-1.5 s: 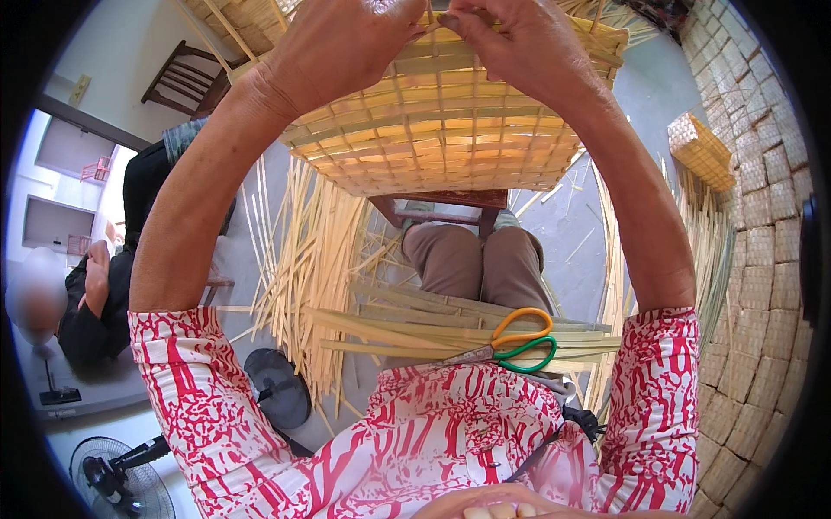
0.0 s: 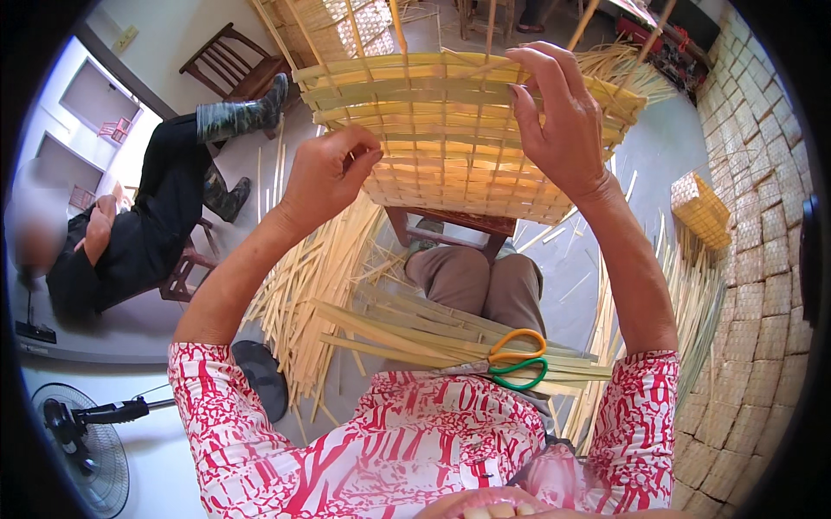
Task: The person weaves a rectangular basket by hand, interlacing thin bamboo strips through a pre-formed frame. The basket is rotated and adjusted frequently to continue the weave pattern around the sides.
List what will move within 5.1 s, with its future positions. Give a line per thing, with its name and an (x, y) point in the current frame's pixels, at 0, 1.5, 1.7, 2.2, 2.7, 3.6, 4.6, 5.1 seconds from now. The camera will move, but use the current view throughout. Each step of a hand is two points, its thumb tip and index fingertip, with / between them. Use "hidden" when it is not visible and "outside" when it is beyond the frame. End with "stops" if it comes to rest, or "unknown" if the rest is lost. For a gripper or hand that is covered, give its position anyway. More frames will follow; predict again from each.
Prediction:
woven rectangular bamboo basket: (461, 136) (470, 137) (478, 132) (459, 137) (456, 131) (437, 150) (450, 139) (455, 139)
thin bamboo binding strip: (387, 140) hidden hidden (364, 71) (363, 66) (362, 68) (359, 88) (367, 83)
left hand: (378, 152)/(373, 147) (385, 49)/(384, 35) (384, 58)/(389, 38) (338, 102)/(338, 100) (329, 93)/(332, 96) (363, 77)/(364, 72) (353, 101)/(347, 80) (361, 92)/(364, 88)
right hand: (520, 88)/(516, 50) (399, 54)/(387, 63) (388, 48)/(391, 61) (390, 39)/(391, 55) (398, 41)/(399, 48) (375, 71)/(361, 65) (374, 79)/(377, 72) (377, 73)/(379, 71)

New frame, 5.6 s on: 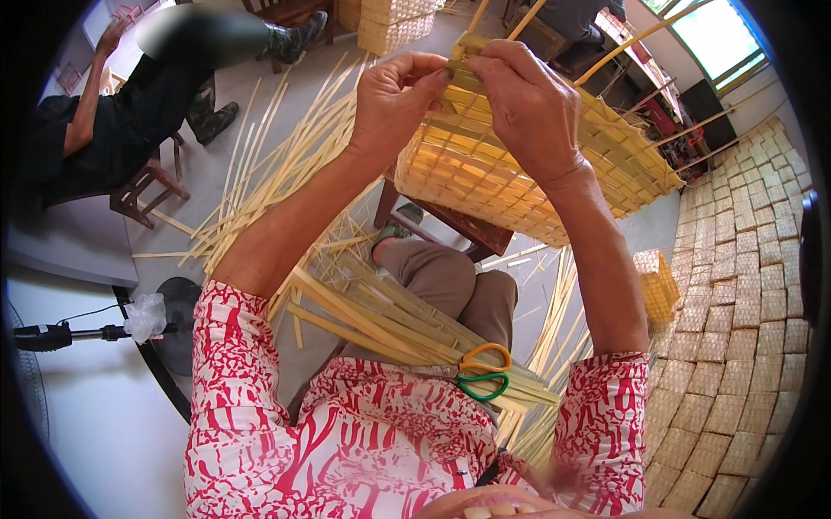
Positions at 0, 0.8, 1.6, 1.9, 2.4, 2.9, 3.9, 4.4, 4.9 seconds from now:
thin bamboo binding strip: (456, 69) (486, 60) hidden hidden hidden hidden hidden (517, 80) (514, 84)
left hand: (449, 75)/(446, 65) (471, 55)/(466, 35) (479, 55)/(484, 53) (474, 55)/(474, 54) (486, 50)/(483, 51) (498, 53)/(499, 47) (497, 42)/(496, 49) (475, 57)/(484, 57) (476, 54)/(481, 54)
right hand: (489, 79)/(477, 68) (514, 69)/(520, 60) (496, 42)/(489, 32) (492, 43)/(485, 32) (511, 43)/(497, 33) (517, 41)/(504, 28) (500, 52)/(478, 44) (543, 115)/(537, 114) (539, 113)/(527, 106)

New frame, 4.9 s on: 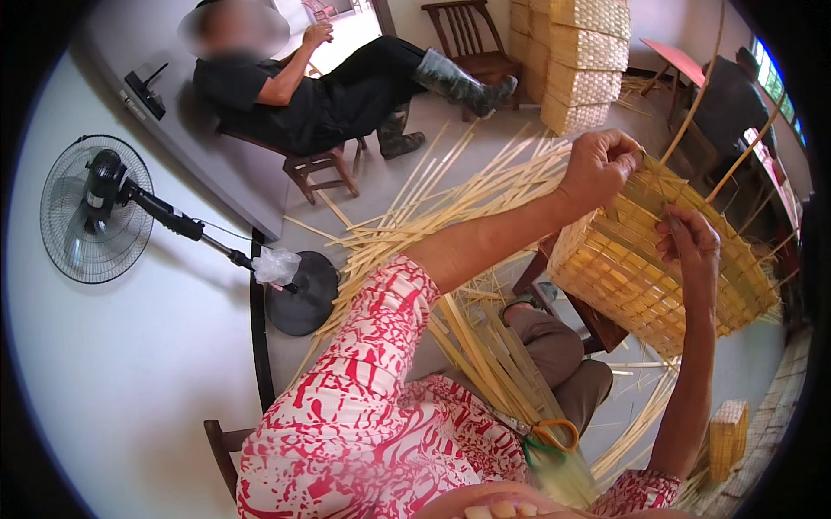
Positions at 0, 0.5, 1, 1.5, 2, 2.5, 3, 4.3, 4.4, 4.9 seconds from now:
woven rectangular bamboo basket: (656, 259) (674, 264) (659, 267) (653, 255) (668, 260) (673, 270) (674, 271) (669, 267) (669, 266) (655, 277)
thin bamboo binding strip: (657, 187) (662, 201) (678, 218) (679, 221) (673, 212) (665, 202) (657, 187) hidden hidden hidden
left hand: (632, 155)/(636, 155) (651, 187)/(671, 186) (660, 214)/(667, 203) (664, 221)/(670, 210) (675, 196)/(677, 193) (656, 197)/(662, 186) (649, 180)/(647, 177) (634, 169)/(638, 158) (638, 180)/(636, 166) (582, 156)/(590, 134)
right hand: (672, 218)/(665, 209) (669, 210)/(660, 203) (679, 245)/(677, 222) (677, 260)/(678, 224) (607, 282)/(609, 265) (698, 207)/(708, 209) (697, 212)/(709, 216) (706, 225)/(717, 233) (704, 225)/(714, 222) (716, 293)/(727, 280)

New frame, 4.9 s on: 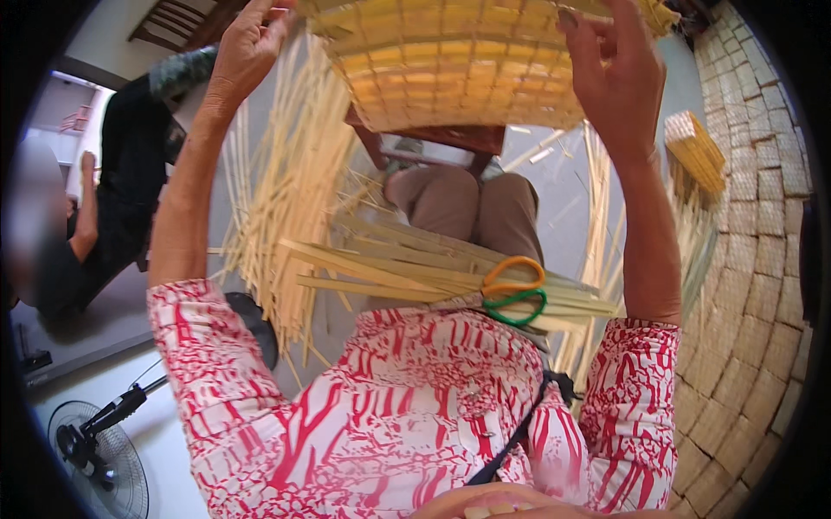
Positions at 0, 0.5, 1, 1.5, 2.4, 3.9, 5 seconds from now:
woven rectangular bamboo basket: (467, 58) (411, 130) (394, 27) (409, 48) (473, 46) (460, 41) (448, 43)
left hand: (291, 24)/outside (341, 100)/(336, 92) (452, 78)/(442, 56) (559, 104)/(546, 58) outside outside outside
right hand: (562, 22)/outside (482, 251)/(479, 227) (449, 285)/(458, 271) (445, 282)/(448, 266) outside outside outside

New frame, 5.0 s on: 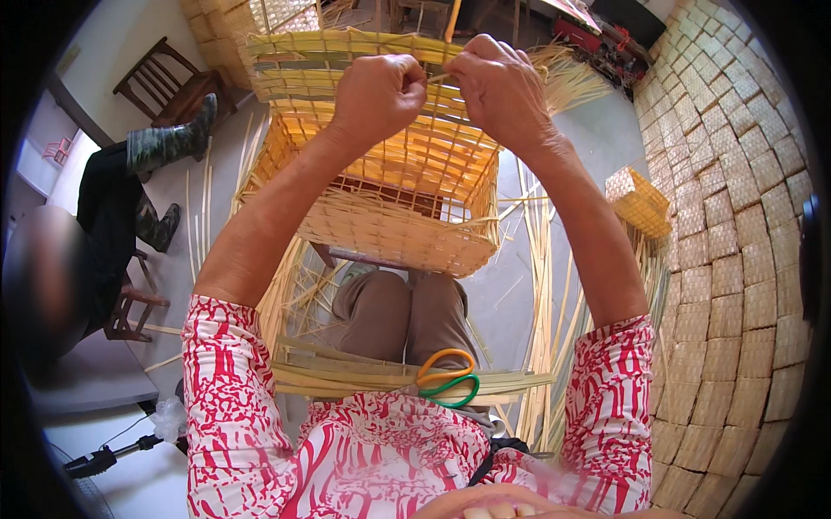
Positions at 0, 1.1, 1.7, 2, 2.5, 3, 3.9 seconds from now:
woven rectangular bamboo basket: (383, 162) (398, 163) (401, 159) (399, 160) (407, 163) (407, 156) (399, 156)
thin bamboo binding strip: (438, 78) (467, 83) (469, 62) hidden hidden hidden hidden
left hand: (414, 82)/(416, 81) (411, 154)/(423, 141) (452, 53)/(455, 51) (449, 59)/(455, 59) (453, 61)/(455, 59) (379, 69)/(385, 63) (411, 34)/(418, 29)
right hand: (464, 73)/(458, 69) (483, 85)/(489, 80) (490, 81)/(490, 73) (483, 80)/(477, 66) (504, 71)/(514, 62) (522, 105)/(527, 97) (408, 42)/(415, 49)

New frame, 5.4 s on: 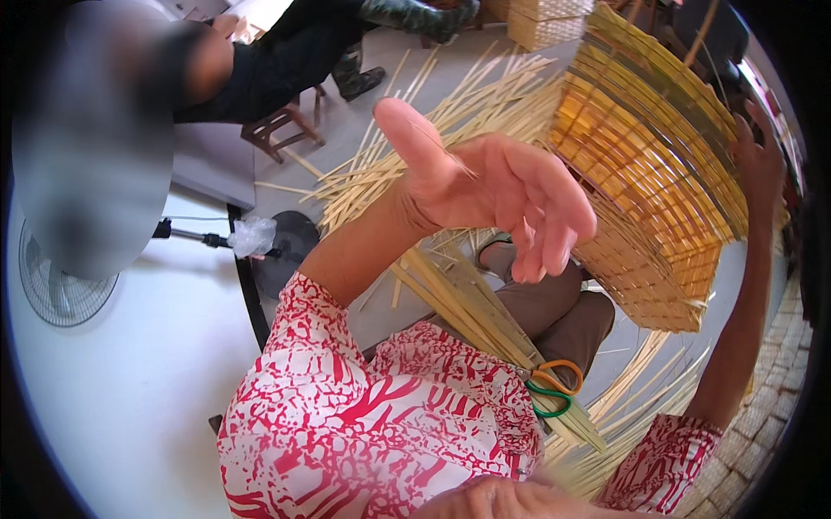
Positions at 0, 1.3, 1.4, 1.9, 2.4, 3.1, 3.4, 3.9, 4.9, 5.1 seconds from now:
woven rectangular bamboo basket: (649, 182) (647, 178) (647, 178) (647, 178) (646, 181) (636, 182) (636, 178) (636, 179) (631, 185) (641, 183)
left hand: (334, 120)/(587, 223) (402, 167)/(558, 219) (407, 166)/(559, 201) (448, 151)/(480, 200) (574, 104)/(569, 129) (653, 64)/(651, 71) (653, 61)/(652, 71) (662, 69)/(659, 78) (660, 67)/(660, 80) (663, 68)/(664, 74)
right hand: (739, 116)/(748, 97) (478, 204)/(490, 194) (486, 200)/(495, 194) (510, 250)/(528, 248) (731, 94)/(726, 84) (690, 95)/(690, 91) (686, 105)/(676, 90) (690, 94)/(700, 102) (676, 102)/(671, 88) (641, 134)/(642, 121)

